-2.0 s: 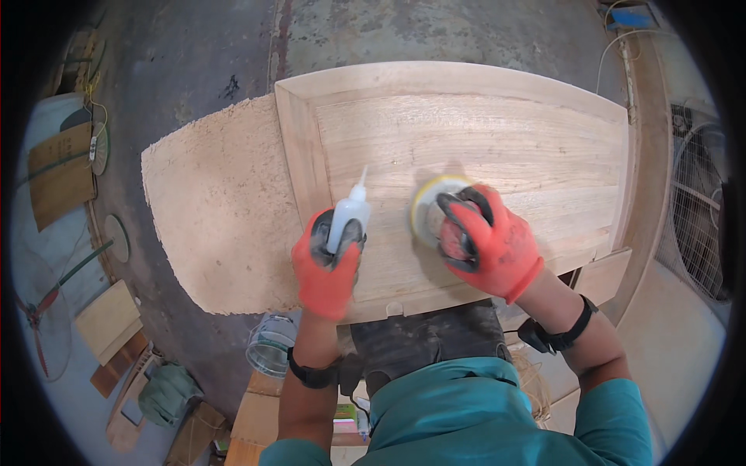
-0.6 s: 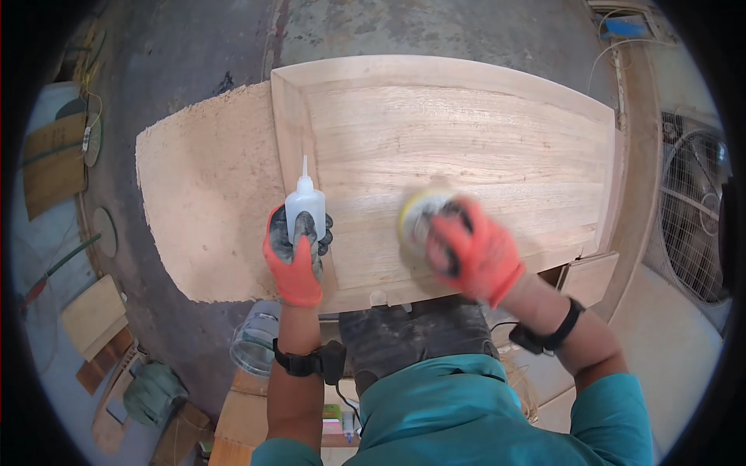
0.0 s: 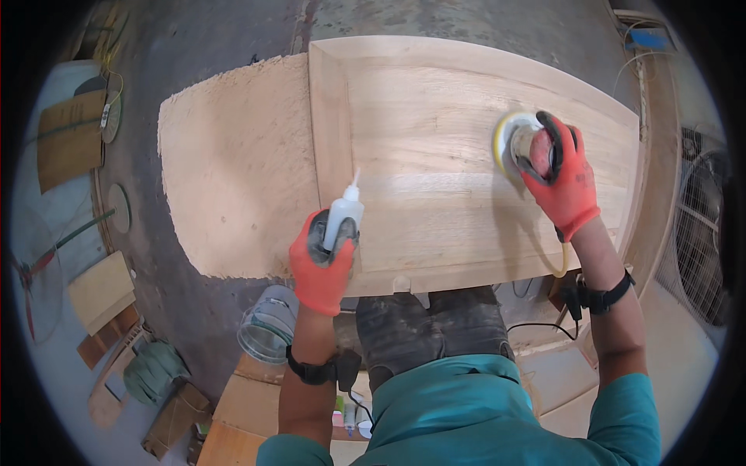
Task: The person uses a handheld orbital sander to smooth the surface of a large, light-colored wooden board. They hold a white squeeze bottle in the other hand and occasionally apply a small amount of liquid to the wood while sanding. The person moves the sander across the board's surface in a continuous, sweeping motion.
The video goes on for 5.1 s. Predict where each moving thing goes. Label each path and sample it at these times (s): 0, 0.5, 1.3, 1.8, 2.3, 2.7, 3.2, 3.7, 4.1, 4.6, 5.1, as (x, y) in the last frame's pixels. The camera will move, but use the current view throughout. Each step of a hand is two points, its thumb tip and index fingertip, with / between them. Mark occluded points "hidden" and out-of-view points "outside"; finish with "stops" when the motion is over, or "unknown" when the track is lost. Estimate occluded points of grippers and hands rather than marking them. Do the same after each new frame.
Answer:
orbital sander with red top and yellow-rimmed pad: (526, 148) (453, 267) (449, 282) (448, 281) (448, 282) (449, 283) (451, 283) (450, 282) (455, 279) stops
white squeeze bottle with nozzle: (344, 217) (370, 213) (373, 211) (357, 205) (352, 213) (359, 214) (352, 208) (361, 207) (373, 206) (363, 199) (365, 201)
left hand: (348, 238)/(337, 215) (375, 231)/(363, 209) (381, 229)/(363, 205) (361, 221)/(350, 207) (358, 230)/(343, 210) (364, 229)/(350, 212) (367, 226)/(349, 207) (365, 223)/(352, 203) (384, 225)/(366, 203) (368, 215)/(357, 198) (371, 218)/(359, 200)
right hand: (526, 170)/(541, 119) (462, 291)/(459, 250) (460, 304)/(457, 271) (461, 308)/(454, 273) (460, 310)/(455, 275) (461, 312)/(455, 276) (462, 310)/(457, 275) (461, 308)/(456, 273) (465, 309)/(461, 272) stops

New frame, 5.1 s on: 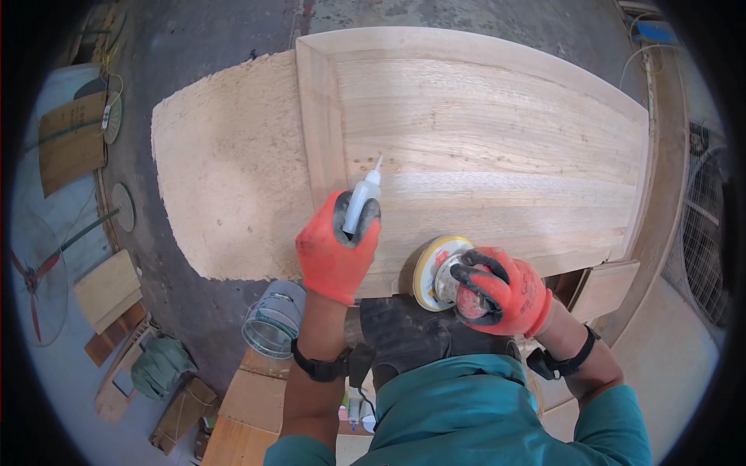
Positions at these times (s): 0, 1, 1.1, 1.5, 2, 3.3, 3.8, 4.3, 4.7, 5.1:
orbital sander with red top and yellow-rimmed pad: (457, 283) (463, 284) (463, 284) (464, 286) (466, 289) (474, 285) (473, 284) (476, 284) (482, 284) (483, 284)
white squeeze bottle with nozzle: (361, 202) (394, 208) (395, 209) (397, 209) (430, 207) (427, 189) (419, 186) (422, 194) (452, 180) (444, 183)
left hand: (368, 218)/(356, 201) (405, 227)/(386, 202) (404, 229)/(386, 203) (409, 229)/(391, 204) (432, 227)/(420, 201) (436, 209)/(415, 186) (421, 205)/(408, 188) (434, 214)/(415, 193) (459, 201)/(438, 176) (454, 207)/(430, 178)
right hand: (466, 310)/(464, 276) (471, 315)/(472, 279) (471, 315)/(473, 279) (473, 314)/(474, 280) (474, 316)/(473, 281) (479, 313)/(484, 282) (481, 313)/(485, 280) (483, 313)/(486, 276) (486, 312)/(492, 279) (488, 312)/(493, 278)

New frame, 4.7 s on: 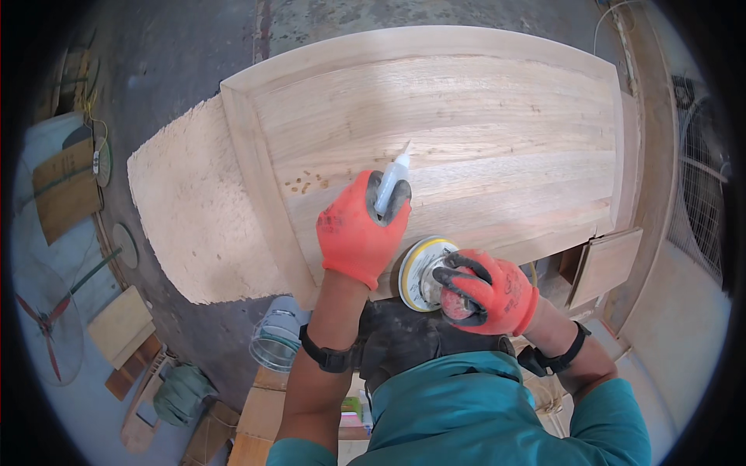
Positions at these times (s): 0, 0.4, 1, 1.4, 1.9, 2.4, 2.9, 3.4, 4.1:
orbital sander with red top and yellow-rimmed pad: (441, 283) (441, 283) (441, 282) (445, 282) (448, 281) (451, 279) (451, 279) (452, 279) (464, 262)
white squeeze bottle with nozzle: (392, 183) (386, 187) (383, 198) (398, 199) (407, 192) (395, 201) (382, 208) (388, 212) (337, 229)
left hand: (402, 202)/(377, 181) (399, 209)/(371, 184) (395, 218)/(370, 197) (408, 219)/(385, 195) (411, 211)/(393, 189) (407, 220)/(385, 197) (390, 227)/(373, 205) (396, 233)/(379, 209) (338, 249)/(328, 221)
right hand: (452, 311)/(447, 278) (454, 311)/(447, 277) (454, 311)/(448, 278) (456, 308)/(451, 276) (458, 306)/(455, 276) (461, 307)/(457, 274) (462, 306)/(457, 274) (463, 305)/(459, 275) (473, 289)/(471, 252)

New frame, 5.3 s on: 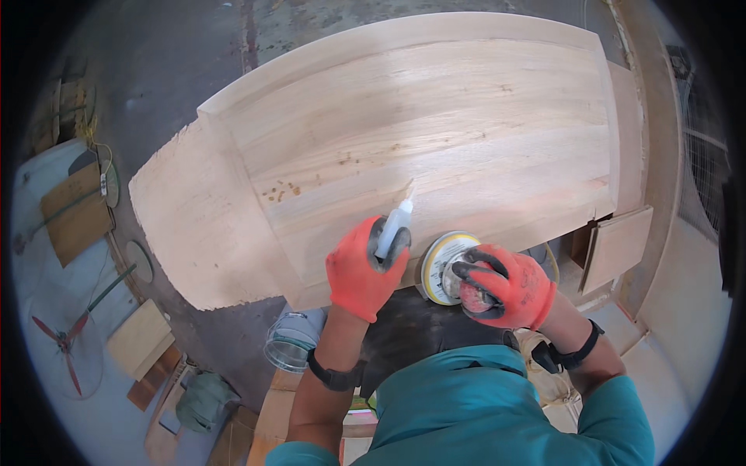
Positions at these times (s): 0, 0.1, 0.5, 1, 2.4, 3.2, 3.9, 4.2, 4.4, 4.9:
orbital sander with red top and yellow-rimmed pad: (462, 277) (459, 277) (453, 276) (443, 260) (376, 274) (361, 232) (247, 106) (260, 93) (258, 96) (259, 87)
white squeeze bottle with nozzle: (394, 228) (373, 235) (352, 237) (326, 242) (243, 140) (220, 152) (237, 180) (242, 175) stops
left hand: (397, 247)/(380, 221) (385, 255)/(363, 228) (361, 254)/(340, 232) (336, 259)/(317, 237) (254, 151)/(240, 149) (228, 163)/(225, 158) (244, 195)/(232, 176) (249, 194)/(235, 174) stops
right hand: (476, 306)/(468, 272) (475, 305)/(466, 273) (469, 305)/(459, 273) (455, 285)/(446, 247) (394, 302)/(376, 265) (381, 258)/(360, 209) (267, 123)/(242, 73) (275, 113)/(253, 59) (273, 110)/(250, 60) (272, 103)/(254, 54)

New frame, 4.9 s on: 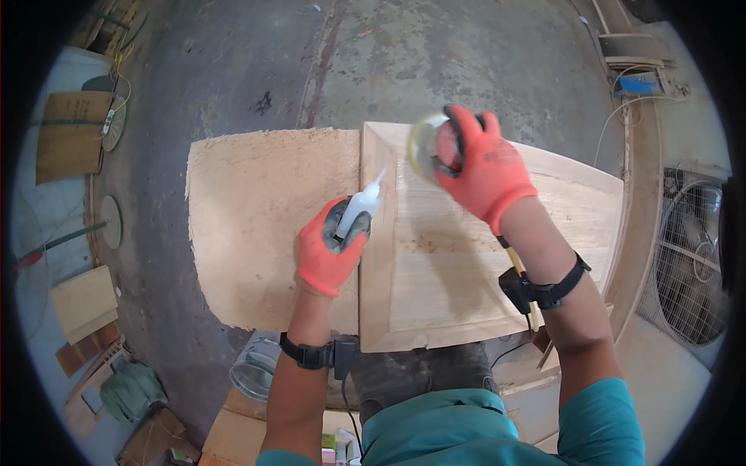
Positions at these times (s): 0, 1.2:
orbital sander with red top and yellow-rimmed pad: (438, 146) (584, 179)
white squeeze bottle with nozzle: (359, 209) (344, 203)
left hand: (360, 230)/(351, 204) (344, 218)/(338, 200)
right hand: (444, 167)/(449, 115) (582, 179)/(599, 162)

